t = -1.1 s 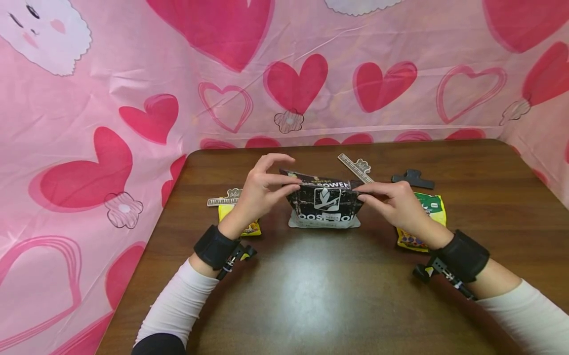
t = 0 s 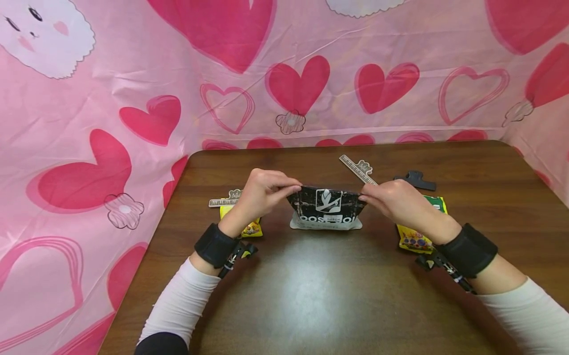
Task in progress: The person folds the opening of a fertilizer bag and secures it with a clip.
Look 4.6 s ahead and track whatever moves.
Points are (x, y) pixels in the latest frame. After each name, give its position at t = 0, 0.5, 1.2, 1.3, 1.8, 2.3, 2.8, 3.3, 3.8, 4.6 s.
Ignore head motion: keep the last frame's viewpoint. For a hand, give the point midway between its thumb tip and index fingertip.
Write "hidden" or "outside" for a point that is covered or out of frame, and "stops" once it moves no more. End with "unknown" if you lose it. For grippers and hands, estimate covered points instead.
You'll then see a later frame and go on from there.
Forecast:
left hand: (298, 188) (307, 190) (315, 191) (315, 192) (314, 193) (313, 193) (311, 191) (310, 191) (305, 191) (305, 190)
right hand: (362, 203) (344, 197) (320, 194) (319, 193) (317, 192) (321, 194) (327, 194) (330, 194) (337, 194) (344, 195)

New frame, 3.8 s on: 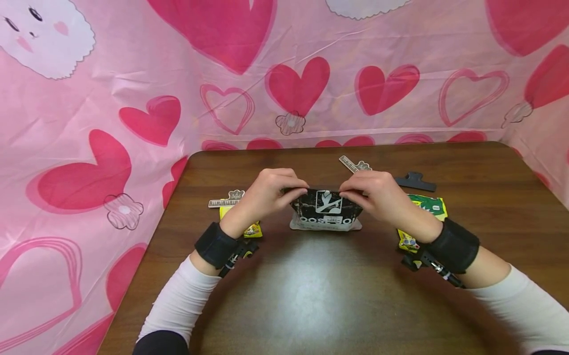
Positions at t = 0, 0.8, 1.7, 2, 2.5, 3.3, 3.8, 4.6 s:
white piano-key clip: (355, 167) (355, 167) (355, 167) (355, 167) (355, 167) (355, 167) (355, 167) (363, 175)
left hand: (305, 192) (304, 191) (296, 189) (295, 190) stops
right hand: (337, 196) (344, 197) (363, 199) (362, 199) (363, 198) (366, 165) (361, 162) (363, 169)

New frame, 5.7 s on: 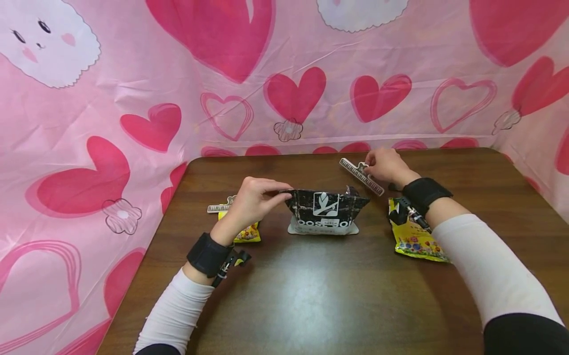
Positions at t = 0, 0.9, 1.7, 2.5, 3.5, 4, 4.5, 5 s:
white piano-key clip: (362, 176) (354, 171) (353, 182) (348, 186) (338, 192) (334, 193) stops
right hand: (364, 168) (358, 159) (355, 178) (350, 182) (339, 186) (335, 187) (333, 188) (330, 190)

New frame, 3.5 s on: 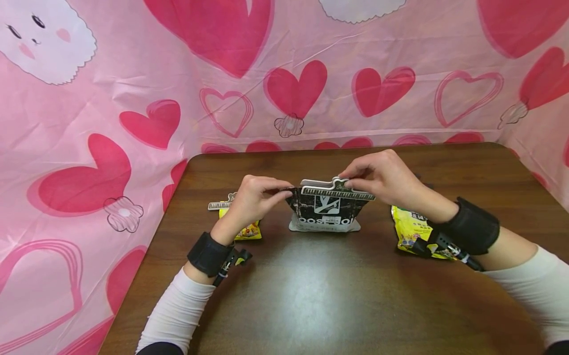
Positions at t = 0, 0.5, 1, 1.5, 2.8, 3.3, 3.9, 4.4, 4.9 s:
right hand: (341, 183) (336, 184) (334, 186) (331, 187) (330, 188) (330, 190) (333, 192) (350, 199) (356, 203)

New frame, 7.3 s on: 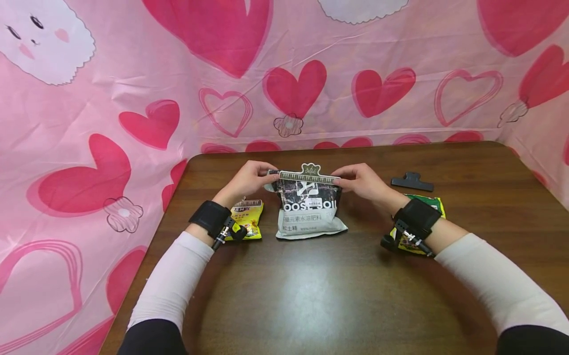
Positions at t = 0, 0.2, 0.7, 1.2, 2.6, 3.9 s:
left hand: (275, 175) (274, 175) (272, 179) (271, 182) (320, 172) (395, 222)
right hand: (328, 180) (328, 179) (326, 179) (326, 181) (385, 176) (437, 208)

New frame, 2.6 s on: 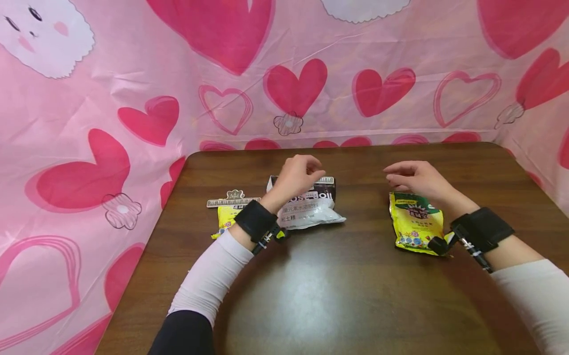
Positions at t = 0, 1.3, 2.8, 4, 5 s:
yellow and green fertilizer bag: (417, 223) (418, 224) (392, 205) (373, 194) (373, 195)
left hand: (320, 170) (394, 221) (370, 195) (352, 182) (347, 179)
right hand: (384, 175) (435, 207) (416, 186) (399, 181) (403, 183)

